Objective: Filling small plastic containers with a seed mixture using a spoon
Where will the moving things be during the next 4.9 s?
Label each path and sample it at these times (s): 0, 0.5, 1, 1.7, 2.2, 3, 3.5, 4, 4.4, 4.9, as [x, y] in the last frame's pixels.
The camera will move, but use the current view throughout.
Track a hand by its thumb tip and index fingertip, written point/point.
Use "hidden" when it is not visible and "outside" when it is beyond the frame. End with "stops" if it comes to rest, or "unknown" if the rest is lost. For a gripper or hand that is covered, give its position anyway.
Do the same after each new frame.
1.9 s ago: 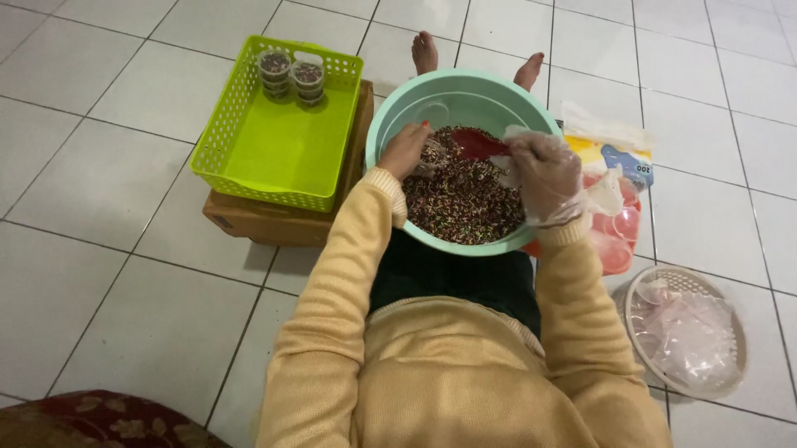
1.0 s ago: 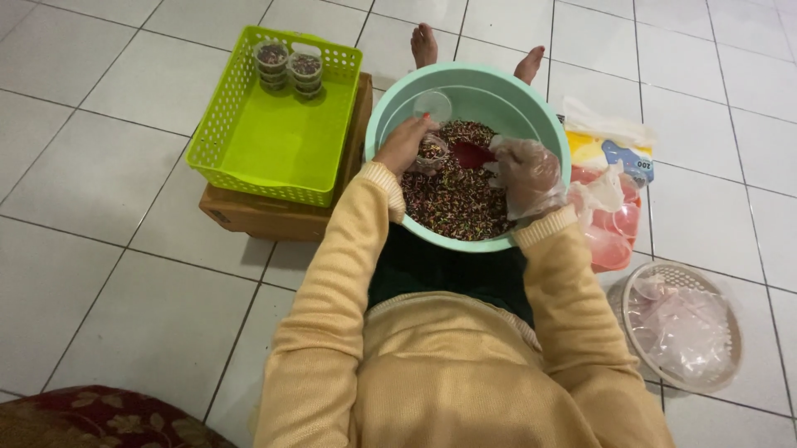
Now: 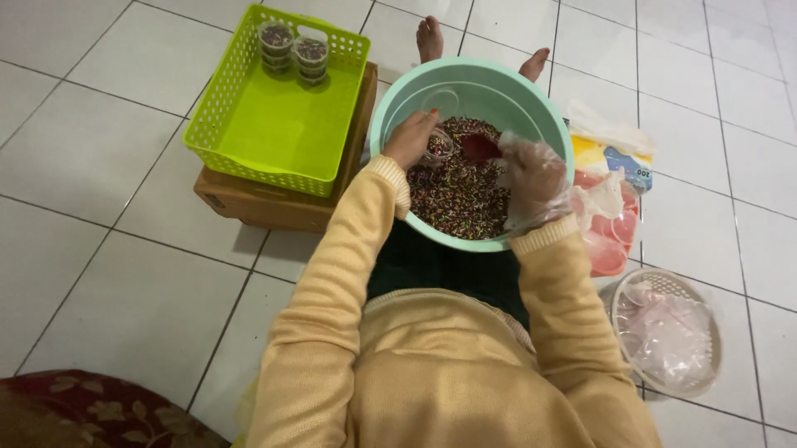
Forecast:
dark red plastic spoon: [482, 148] [487, 145] [462, 135] [478, 147] [485, 132] [484, 149] [495, 120] [496, 142] [523, 121] [531, 110]
small clear lidded plastic cup: [436, 147] [438, 147] [436, 151] [439, 144] [439, 144] [438, 145] [443, 141] [444, 129] [442, 125] [448, 132]
left hand: [441, 112]/[440, 128] [442, 116]/[443, 132] [443, 114]/[440, 132] [438, 108]/[444, 122] [444, 111]/[445, 127] [438, 110]/[441, 124] [443, 104]/[452, 115] [447, 88]/[452, 100] [445, 88]/[441, 95] [437, 95]/[455, 111]
right hand: [498, 144]/[500, 138] [514, 137]/[507, 143] [494, 145]/[488, 140] [493, 148]/[491, 144] [524, 134]/[511, 137] [517, 139]/[514, 140] [510, 114]/[502, 107] [507, 133]/[510, 139] [540, 118]/[530, 126] [544, 124]/[544, 121]

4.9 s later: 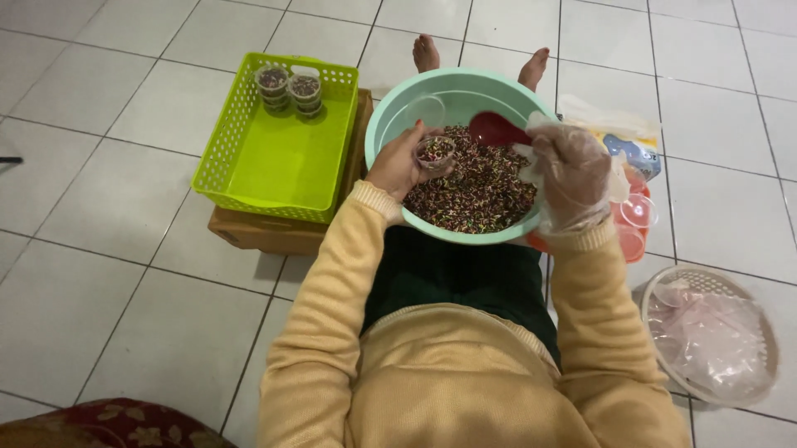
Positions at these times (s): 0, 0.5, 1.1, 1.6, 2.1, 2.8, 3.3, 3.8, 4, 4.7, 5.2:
dark red plastic spoon: [498, 131] [490, 156] [492, 142] [466, 159] stops
small clear lidded plastic cup: [435, 153] [433, 156] [435, 162] [448, 213] [473, 247] [459, 239] [457, 237] [456, 257] [458, 260] [455, 257] [448, 243]
left hand: [419, 120]/[440, 131] [418, 125]/[429, 132] [427, 135]/[436, 137] [450, 243]/[449, 176] [482, 273]/[483, 207] [453, 244]/[456, 203] [453, 244]/[451, 205] [453, 234]/[451, 230] [453, 234]/[453, 237] [451, 232]/[446, 235] [436, 221]/[443, 229]
right hand: [525, 138]/[525, 134] [509, 147]/[511, 148] [514, 148]/[513, 143] [519, 170]/[523, 157] [486, 234]/[490, 195] [492, 249]/[483, 235] [464, 246]/[463, 218] [471, 244]/[465, 243] [472, 240]/[467, 244] [464, 240]/[463, 241] [453, 248]/[457, 225]

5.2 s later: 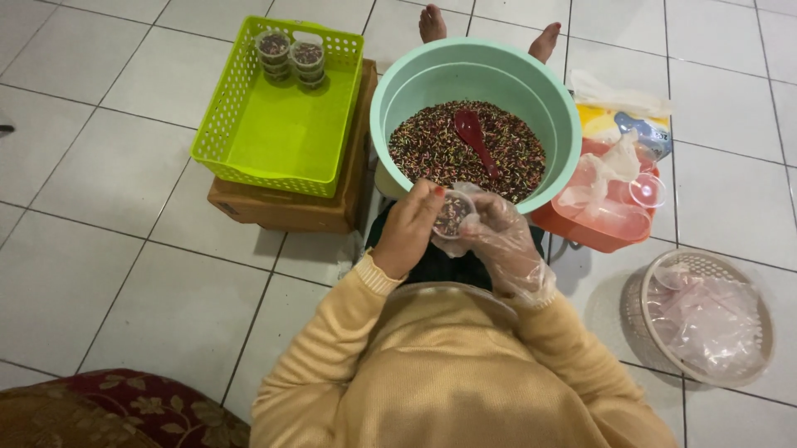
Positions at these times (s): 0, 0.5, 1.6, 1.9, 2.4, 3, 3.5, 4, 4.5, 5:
small clear lidded plastic cup: [453, 215] [451, 213] [332, 95] [336, 96] [344, 93] [348, 78] [352, 75] [356, 70] stops
small clear lidded plastic cup: [646, 190] [646, 190] [646, 190] [646, 190] [646, 190] [646, 190] [646, 190] [646, 190] [662, 190] [676, 183]
left hand: [441, 192]/[447, 202] [439, 192]/[450, 195] [326, 93]/[326, 89] [333, 92]/[330, 97] [330, 92]/[335, 101] [341, 100]/[340, 103] [367, 50]/[356, 38] [478, 172]/[484, 160] [505, 195]/[514, 185] [535, 211]/[544, 201]
right hand: [458, 219]/[463, 197] [460, 219]/[461, 193] [491, 205]/[482, 182] [498, 208]/[486, 189] [496, 197]/[483, 192] [495, 192]/[478, 191] [619, 163]/[613, 148] [697, 186]/[726, 174] [635, 188]/[679, 176] [667, 176]/[687, 172]

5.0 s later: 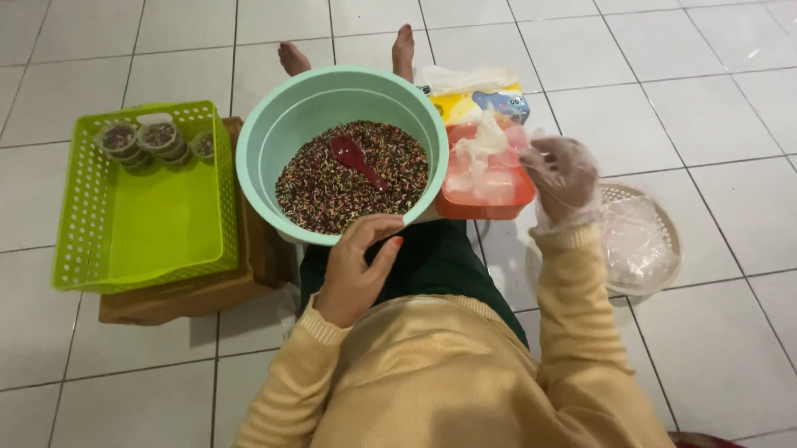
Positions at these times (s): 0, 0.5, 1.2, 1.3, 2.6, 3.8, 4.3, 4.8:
small clear lidded plastic cup: [528, 154] [523, 153] [390, 287] [387, 283] [362, 230] [316, 213] [304, 167] [300, 164]
crumpled white tissue: [483, 142] [483, 142] [483, 142] [483, 142] [382, 220] [488, 135] [478, 135] [478, 135]
left hand: [397, 238]/[403, 225] [407, 240]/[407, 216] [386, 258]/[399, 240] [377, 254]/[393, 235] [346, 216]/[370, 199] [281, 186]/[308, 176] [269, 144]/[290, 140] [267, 144]/[290, 136]
right hand: [517, 151]/[533, 141] [514, 159]/[518, 160] [465, 163]/[492, 130] [464, 157]/[488, 134] [395, 257]/[384, 249] [479, 159]/[496, 124] [383, 187]/[390, 186] [379, 152]/[397, 160]

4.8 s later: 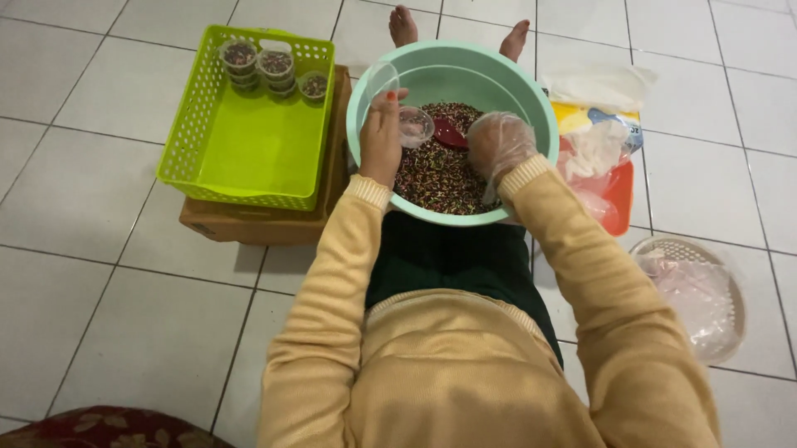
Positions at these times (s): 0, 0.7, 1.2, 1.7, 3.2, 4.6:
dark red plastic spoon: [451, 134] [459, 124] [439, 112] [407, 178] [481, 136] [495, 131]
small clear lidded plastic cup: [412, 127] [412, 123] [406, 117] [406, 119] [423, 139] [426, 146]
left hand: [394, 98]/[410, 97] [385, 94]/[402, 89] [378, 93]/[394, 85] [378, 94]/[395, 87] [424, 107]/[422, 118] [432, 121]/[430, 125]
right hand: [475, 138]/[489, 152] [487, 169]/[479, 116] [479, 193]/[447, 94] [450, 173]/[418, 168] [486, 128]/[490, 131] [511, 128]/[516, 134]

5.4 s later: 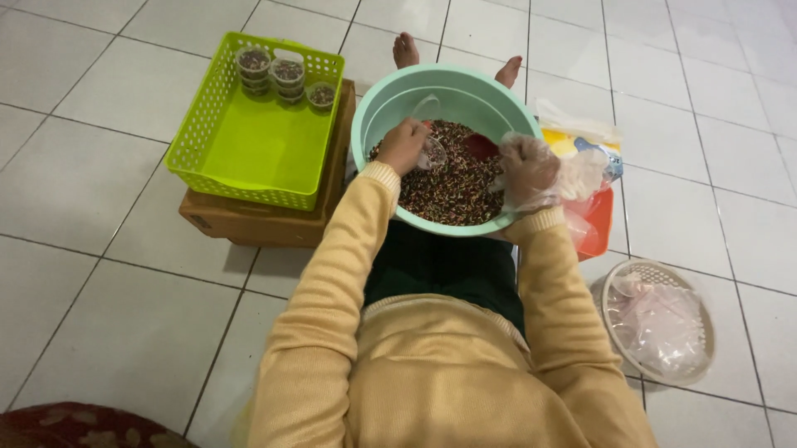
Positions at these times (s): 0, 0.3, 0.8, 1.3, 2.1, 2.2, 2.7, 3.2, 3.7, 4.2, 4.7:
dark red plastic spoon: [483, 147] [484, 146] [466, 134] [482, 149] [480, 134] [482, 141] [483, 147] [484, 142] [487, 144] [477, 142] [478, 140]
right hand: [487, 140]/[492, 148] [500, 134]/[500, 141] [495, 142]/[494, 147] [487, 136]/[494, 138] [495, 134]/[504, 136] [491, 137]/[503, 138] [495, 139]/[498, 142] [497, 137]/[510, 140] [500, 138]/[502, 143] [495, 137]/[498, 150] [490, 141]/[495, 153]

